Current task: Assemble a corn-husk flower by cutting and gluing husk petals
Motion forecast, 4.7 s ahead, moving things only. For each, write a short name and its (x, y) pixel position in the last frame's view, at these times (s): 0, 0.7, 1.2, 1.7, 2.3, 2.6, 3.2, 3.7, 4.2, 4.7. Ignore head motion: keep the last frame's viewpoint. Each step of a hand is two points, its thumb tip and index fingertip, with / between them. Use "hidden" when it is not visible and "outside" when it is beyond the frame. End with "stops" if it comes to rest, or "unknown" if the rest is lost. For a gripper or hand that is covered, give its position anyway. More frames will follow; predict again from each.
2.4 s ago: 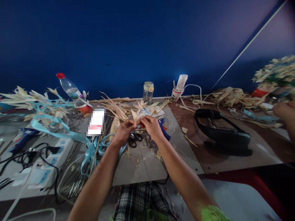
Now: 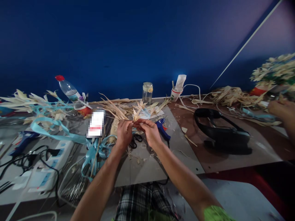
corn-husk flower: (136, 117) (138, 119) (139, 120) (139, 120) (139, 118) (139, 118) (138, 117) (130, 115) stops
left hand: (132, 123)/(133, 125) (134, 125)/(134, 125) (136, 126)/(137, 127) (137, 126)/(137, 127) (134, 124)/(134, 125) (134, 125)/(134, 126) (133, 125)/(134, 125) (129, 123)/(128, 123) stops
right hand: (139, 123)/(138, 121) (147, 115)/(144, 122) (150, 113)/(149, 120) (147, 116)/(151, 123) (143, 118)/(142, 126) (142, 121)/(141, 125) (142, 122)/(143, 124) (164, 110)/(161, 116) (140, 123)/(140, 123) (131, 140)/(133, 136)

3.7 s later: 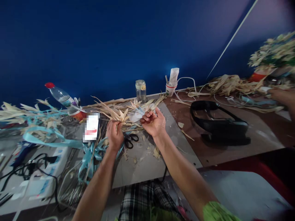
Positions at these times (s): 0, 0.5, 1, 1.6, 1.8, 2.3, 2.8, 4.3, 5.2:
corn-husk flower: (123, 116) (120, 115) (121, 115) (121, 114) (125, 116) (132, 121) (133, 123) (134, 124) (136, 125)
black-handled scissors: (130, 139) (130, 139) (126, 142) (135, 132) (151, 124) (161, 135) (163, 135) (163, 134) (165, 131)
left hand: (122, 124)/(122, 124) (119, 123)/(120, 122) (119, 123)/(120, 123) (120, 123)/(122, 122) (123, 124)/(125, 124) (126, 126)/(128, 124) (127, 127)/(130, 125) stops
right hand: (156, 108)/(153, 114) (133, 124)/(133, 123) (126, 141)/(129, 137) (136, 136)/(136, 131) (148, 125)/(145, 126) (162, 137)/(153, 136) (165, 139)/(155, 138) (161, 138)/(156, 138) (166, 136)/(159, 134)

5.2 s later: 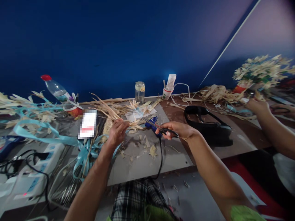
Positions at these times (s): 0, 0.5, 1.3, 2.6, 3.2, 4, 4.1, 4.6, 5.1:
corn-husk flower: (135, 123) (136, 125) (137, 127) (136, 123) (124, 115) (113, 113) stops
black-handled scissors: (163, 130) (166, 131) (166, 131) (167, 124) (139, 132) (135, 133) (136, 133) (135, 136) (135, 136)
left hand: (128, 126)/(130, 125) (129, 128)/(132, 126) (131, 129)/(134, 128) (131, 127)/(132, 127) (124, 124)/(123, 122) (117, 120)/(115, 118) stops
right hand: (164, 134)/(157, 133) (165, 134)/(158, 135) (164, 135)/(160, 136) (164, 125)/(160, 128) (140, 136)/(142, 131) (139, 131)/(141, 130) (140, 130)/(142, 130) (130, 124)/(130, 122) (130, 117)/(130, 116)

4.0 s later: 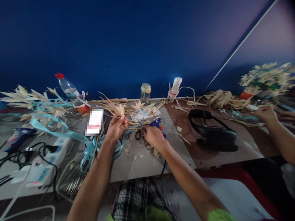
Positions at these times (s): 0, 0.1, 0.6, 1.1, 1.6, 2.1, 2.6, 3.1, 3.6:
corn-husk flower: (121, 112) (120, 111) (119, 111) (118, 111) (119, 111) (119, 112) (120, 111) (123, 112) (130, 116)
black-handled scissors: (140, 133) (140, 133) (139, 135) (139, 135) (145, 140) (149, 141) stops
left hand: (124, 118)/(122, 117) (124, 118)/(123, 117) (124, 118)/(124, 115) (123, 117)/(123, 116) (124, 118)/(124, 116) (125, 118)/(124, 117) (125, 118)/(125, 117) (127, 119)/(127, 118) (135, 121)/(133, 123)
right hand: (144, 131)/(146, 130) (145, 130)/(146, 130) (136, 123)/(135, 122) (135, 117)/(136, 116) (142, 135)/(143, 137) (147, 124)/(144, 122) (138, 126)/(138, 125) (143, 115)/(144, 117) (141, 119)/(142, 120)

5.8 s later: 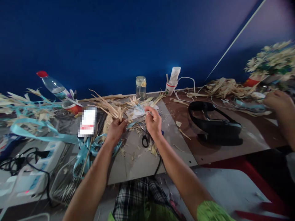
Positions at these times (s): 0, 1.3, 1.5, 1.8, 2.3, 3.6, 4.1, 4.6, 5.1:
corn-husk flower: (119, 114) (119, 114) (119, 114) (119, 114) (127, 116) (127, 117) (124, 116) (121, 116) (121, 115)
thin light-blue stem strip: (136, 117) (130, 124) (129, 125) (129, 124) (131, 124) (135, 120) stops
left hand: (128, 121)/(126, 123) (129, 120)/(127, 123) (128, 120)/(125, 123) (127, 121)/(126, 123) (132, 124)/(130, 128) (133, 123)/(132, 124) (132, 123)/(129, 123) (130, 122)/(128, 122) (129, 122)/(127, 122)
right hand: (147, 112)/(144, 108) (134, 122)/(136, 127) (133, 123)/(134, 127) (131, 123)/(134, 127) (130, 124)/(131, 122) (139, 115)/(140, 118) (140, 116)/(141, 117) (149, 129)/(149, 132) (146, 142)/(148, 134)

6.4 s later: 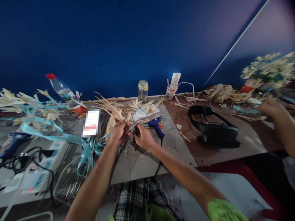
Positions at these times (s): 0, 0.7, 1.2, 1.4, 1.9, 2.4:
left hand: (129, 120)/(127, 123) (135, 123)/(133, 123) stops

